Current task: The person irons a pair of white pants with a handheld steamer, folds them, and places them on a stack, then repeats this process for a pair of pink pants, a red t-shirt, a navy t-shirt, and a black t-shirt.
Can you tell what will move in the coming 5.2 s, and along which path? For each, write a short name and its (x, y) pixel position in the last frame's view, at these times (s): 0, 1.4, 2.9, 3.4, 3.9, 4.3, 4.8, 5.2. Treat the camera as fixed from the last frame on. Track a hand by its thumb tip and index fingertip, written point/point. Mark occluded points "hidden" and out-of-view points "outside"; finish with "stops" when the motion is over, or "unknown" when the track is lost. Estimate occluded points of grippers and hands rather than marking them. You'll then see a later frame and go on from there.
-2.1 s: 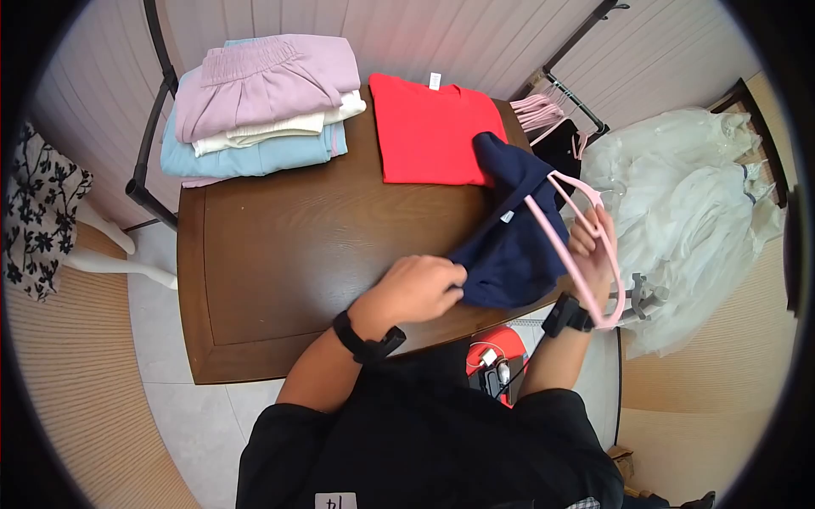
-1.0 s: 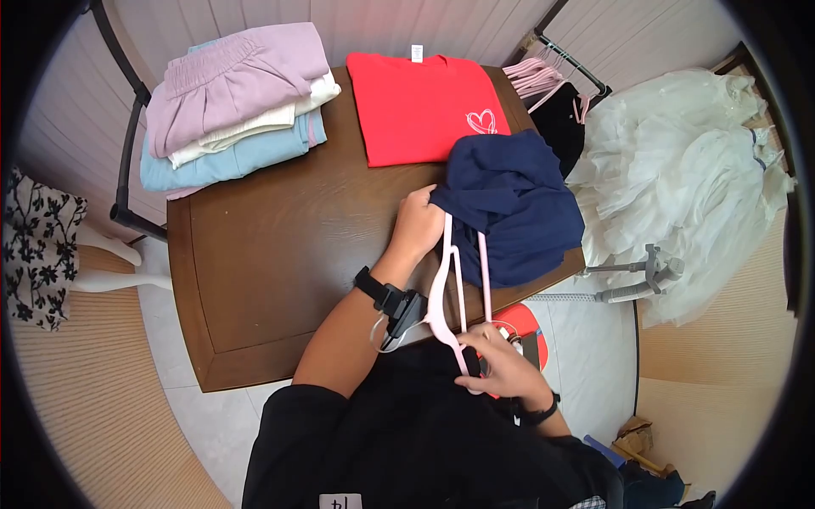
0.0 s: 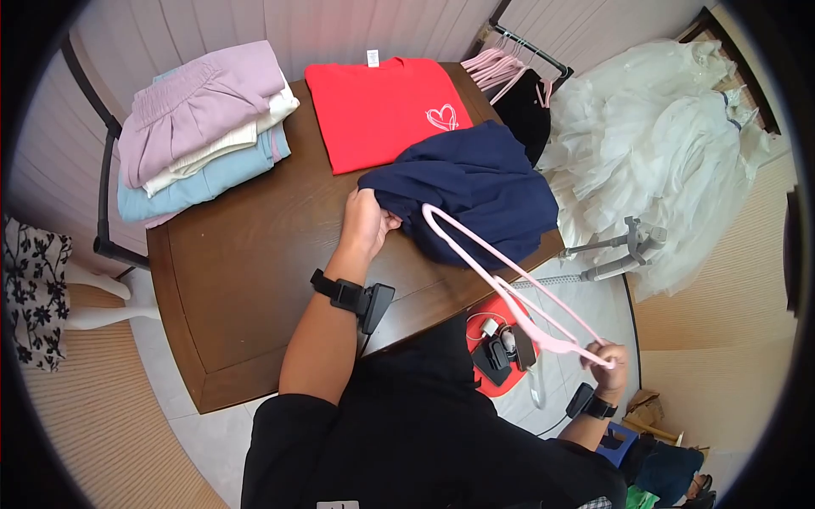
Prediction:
navy t-shirt: (474, 191) (476, 183) (478, 196) (582, 183) (598, 165) (541, 183) (540, 279) (564, 337)
pink plastic hanger: (520, 290) (547, 87) (525, 87) stops
left hand: (375, 178)/(393, 182) (405, 180)/(415, 182) (383, 183)/(405, 186) (322, 31)/(388, 4) unknown
right hand: (603, 357)/(594, 366) (566, 106)/(557, 113) (538, 260)/(537, 249) (701, 236)/(703, 226) (759, 207)/(762, 195) (752, 193)/(752, 176) (645, 359)/(643, 350) (663, 236)/(702, 90)

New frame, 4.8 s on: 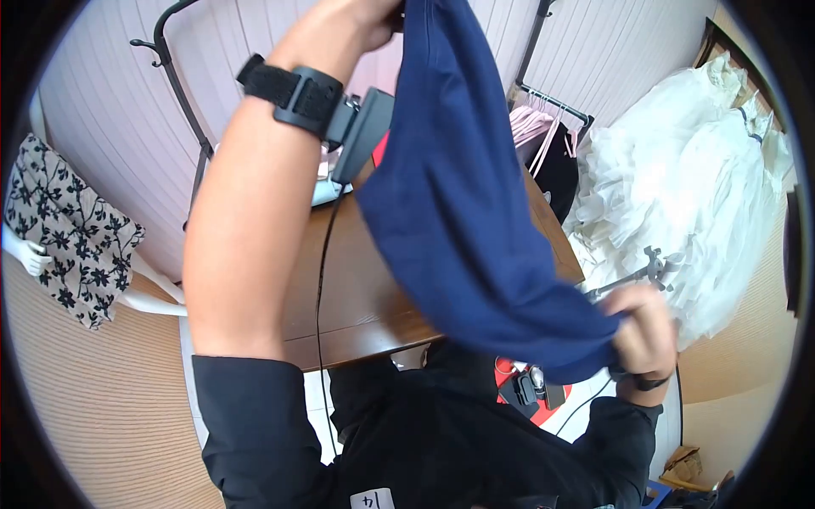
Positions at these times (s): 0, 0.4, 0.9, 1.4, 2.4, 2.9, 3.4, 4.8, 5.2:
navy t-shirt: (471, 216) (489, 240) (513, 237) (481, 229) (440, 249) (446, 227) (438, 221) (433, 231) (433, 231)
white handheld steamer: hidden hidden hidden hidden hidden hidden hidden (657, 291) (686, 279)
left hand: outside (563, 47)/(581, 85) (455, 264)/(446, 202) (348, 175)/(360, 160) (281, 155)/(287, 128) (339, 127)/(339, 116) (410, 170)/(406, 148) (375, 277)/(375, 258) (378, 279)/(375, 262)
right hand: (615, 321)/(608, 309) (551, 181)/(566, 83) (565, 107)/(551, 95) (629, 117)/(620, 108) (642, 188)/(639, 182) (588, 146)/(589, 140) (508, 183)/(509, 157) (634, 296)/(637, 297) (664, 291)/(666, 292)

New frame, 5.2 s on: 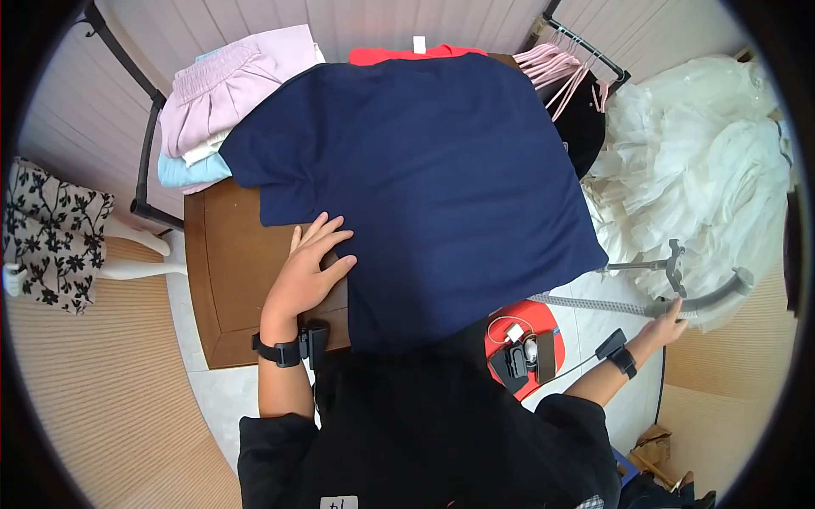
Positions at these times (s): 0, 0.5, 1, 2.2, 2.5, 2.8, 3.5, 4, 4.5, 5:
white handheld steamer: (707, 299) (517, 215) (438, 179) (408, 152) (445, 241) (449, 309) (590, 226) (553, 218) (603, 258) (537, 129)
left hand: (353, 262)/(350, 236) (550, 269)/(546, 239) (436, 167)/(474, 193) (312, 174)/(313, 167) (315, 176)/(315, 169) (316, 178)/(315, 168) (315, 176)/(313, 167) (315, 177)/(315, 165) stops
right hand: (680, 300)/(682, 299) (577, 282)/(592, 248) (552, 298)/(584, 267) (457, 223)/(469, 187) (519, 322)/(526, 284) (528, 383)/(532, 341) (609, 290)/(620, 273) (581, 297)/(592, 271) (618, 333)/(627, 313) (556, 171)/(559, 156)

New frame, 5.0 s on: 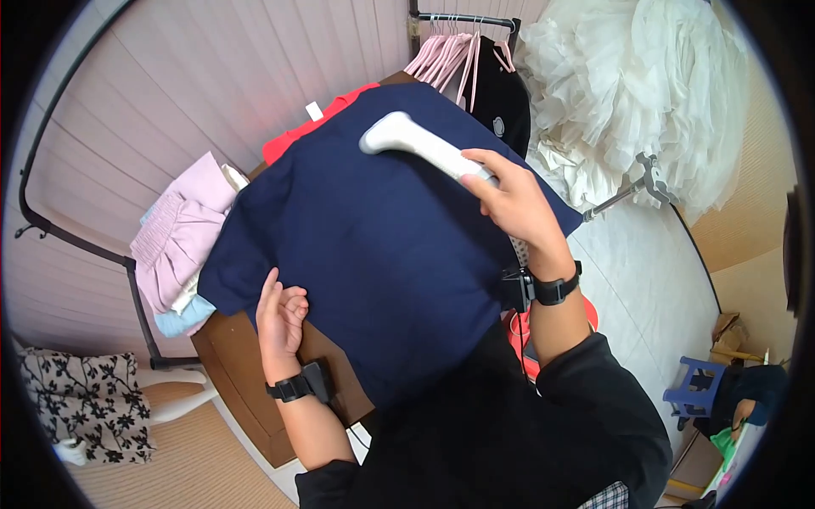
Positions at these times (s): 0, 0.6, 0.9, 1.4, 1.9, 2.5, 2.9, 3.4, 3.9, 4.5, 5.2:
navy t-shirt: (388, 235) (388, 235) (388, 235) (388, 235) (388, 235) (388, 235) (388, 235) (388, 235) (388, 235) (388, 235) (409, 238)
white handheld steamer: (430, 148) (504, 151) (468, 221) (389, 177) (383, 231) (586, 206) (686, 182) (661, 189) (652, 208) stops
left hand: (275, 283)/(277, 267) (277, 283)/(277, 268) (276, 284)/(277, 269) (278, 284)/(276, 269) (277, 284)/(277, 269) (276, 284)/(279, 269) (276, 285)/(276, 269) (278, 284)/(276, 269) (242, 297)/(239, 290) (228, 310)/(230, 316) (324, 212)/(304, 193)
right hand: (466, 178)/(466, 158) (538, 189)/(540, 174) (549, 272)/(545, 249) (456, 209)/(453, 183) (482, 254)/(474, 227) (660, 278)/(658, 258) (639, 236)/(651, 222) (622, 228)/(635, 218) (612, 240)/(623, 234) (457, 285)/(451, 279) (460, 276)/(453, 272)

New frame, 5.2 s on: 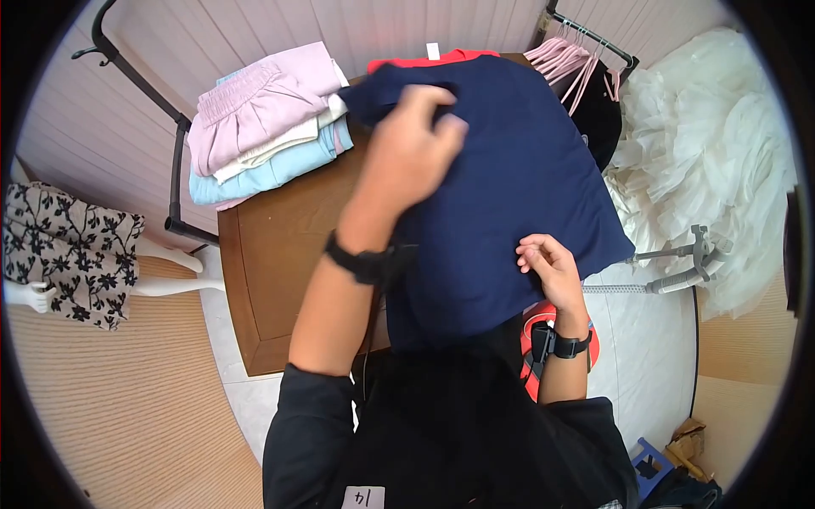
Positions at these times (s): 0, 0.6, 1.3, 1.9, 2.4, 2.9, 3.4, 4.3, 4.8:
navy t-shirt: (490, 197) (488, 192) (453, 205) (457, 206) (439, 211) (450, 195) (463, 203) (499, 203) (489, 198)
left hand: (452, 129)/(438, 104) (391, 313)/(382, 290) (363, 311)/(360, 318) (368, 325)/(348, 314) (355, 333)/(344, 327) (315, 235)/(287, 220) (294, 201)/(286, 200) (441, 100)/(442, 94) (395, 82)/(386, 80)
right hand: (526, 249)/(521, 244) (517, 245)/(511, 235) (406, 60)/(408, 55) (438, 113)/(446, 93) (349, 68)/(347, 65) (436, 221)/(426, 195) (477, 360)/(468, 345) (520, 334)/(515, 321) (526, 313)/(524, 301)

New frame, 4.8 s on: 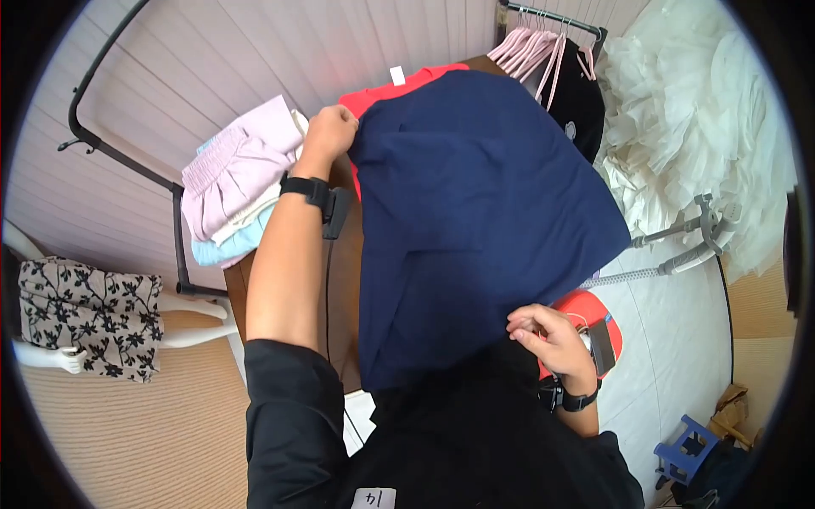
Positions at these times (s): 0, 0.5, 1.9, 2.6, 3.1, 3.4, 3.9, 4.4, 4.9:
navy t-shirt: (471, 216) (472, 212) (481, 205) (479, 212) (455, 238) (460, 241) (470, 229) (479, 218) (482, 220)
left hand: (354, 121)/(348, 120) (320, 106)/(320, 108) (401, 95)/(396, 98) (394, 290)/(374, 278) (352, 363)/(343, 373) (396, 396)/(379, 392) (436, 420)/(437, 408) (521, 416)/(536, 395) (445, 366)/(437, 354)
right hand: (515, 332)/(513, 319) (547, 330)/(545, 317) (556, 325)/(553, 315) (545, 326)/(540, 315) (488, 344)/(482, 332) (433, 370)/(422, 345) (371, 228)/(395, 195) (399, 219)/(394, 170) (411, 193)/(398, 166)

